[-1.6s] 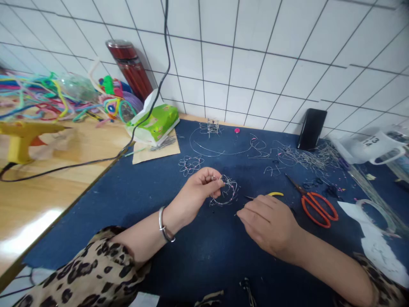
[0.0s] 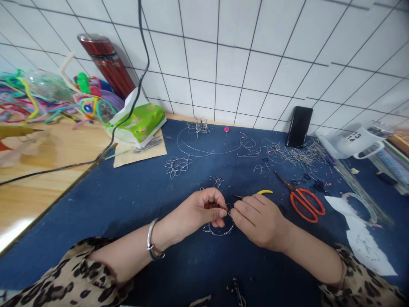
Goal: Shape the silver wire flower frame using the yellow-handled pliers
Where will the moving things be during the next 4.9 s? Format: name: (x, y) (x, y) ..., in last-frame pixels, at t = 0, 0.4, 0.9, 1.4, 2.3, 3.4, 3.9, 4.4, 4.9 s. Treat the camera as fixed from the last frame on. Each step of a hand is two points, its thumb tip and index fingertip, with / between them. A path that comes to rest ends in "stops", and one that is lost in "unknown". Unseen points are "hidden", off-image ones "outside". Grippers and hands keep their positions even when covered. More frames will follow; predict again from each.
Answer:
silver wire flower frame: (220, 220) (219, 222) (220, 221) (220, 227) (219, 233) (221, 233) (219, 229) stops
left hand: (229, 211)/(226, 208) (229, 213)/(227, 211) (227, 209)/(226, 209) (228, 210)/(228, 211) (229, 216)/(229, 216) (227, 216)/(228, 215) stops
right hand: (238, 218)/(233, 214) (238, 220)/(232, 217) (239, 215)/(233, 214) (239, 222)/(233, 216) (239, 225)/(233, 223) (239, 219)/(233, 218) stops

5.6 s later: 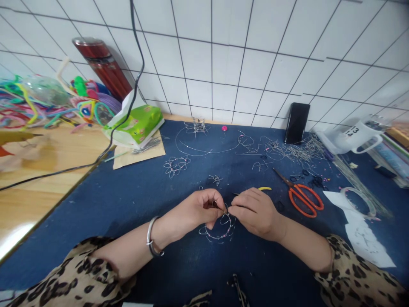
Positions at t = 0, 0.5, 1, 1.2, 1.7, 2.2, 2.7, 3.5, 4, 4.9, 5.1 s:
silver wire flower frame: (218, 223) (218, 222) (215, 208) (214, 204) (215, 207) (217, 211) (218, 212) (220, 213) (218, 213) (218, 217) (217, 217)
yellow-handled pliers: (258, 189) (258, 189) (258, 189) (245, 191) (243, 196) (240, 201) (242, 200) (242, 202) stops
left hand: (224, 212)/(224, 210) (223, 211)/(223, 209) (217, 196)/(215, 195) (216, 193)/(214, 192) (218, 197)/(216, 197) (220, 202)/(219, 201) (221, 203)/(221, 202) (223, 205)/(222, 202) (223, 205)/(220, 199) (223, 209)/(222, 204) (223, 208)/(222, 205)
right hand: (236, 211)/(230, 212) (237, 212)/(230, 211) (254, 217)/(244, 191) (256, 203)/(244, 190) (249, 213)/(247, 200) (247, 214)/(246, 202) (246, 212)/(245, 201) (244, 214)/(244, 207) (247, 214)/(245, 203) stops

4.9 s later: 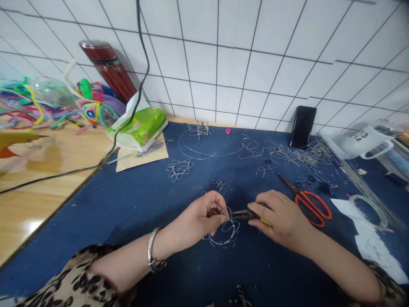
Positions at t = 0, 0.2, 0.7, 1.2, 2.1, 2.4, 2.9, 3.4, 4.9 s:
right hand: (254, 220)/(250, 208) (253, 222)/(248, 210) (252, 223)/(247, 213) (253, 224)/(249, 213) (254, 219)/(250, 210) (255, 221)/(251, 211) (255, 216)/(252, 208) (259, 214)/(254, 204) (252, 223)/(249, 219)

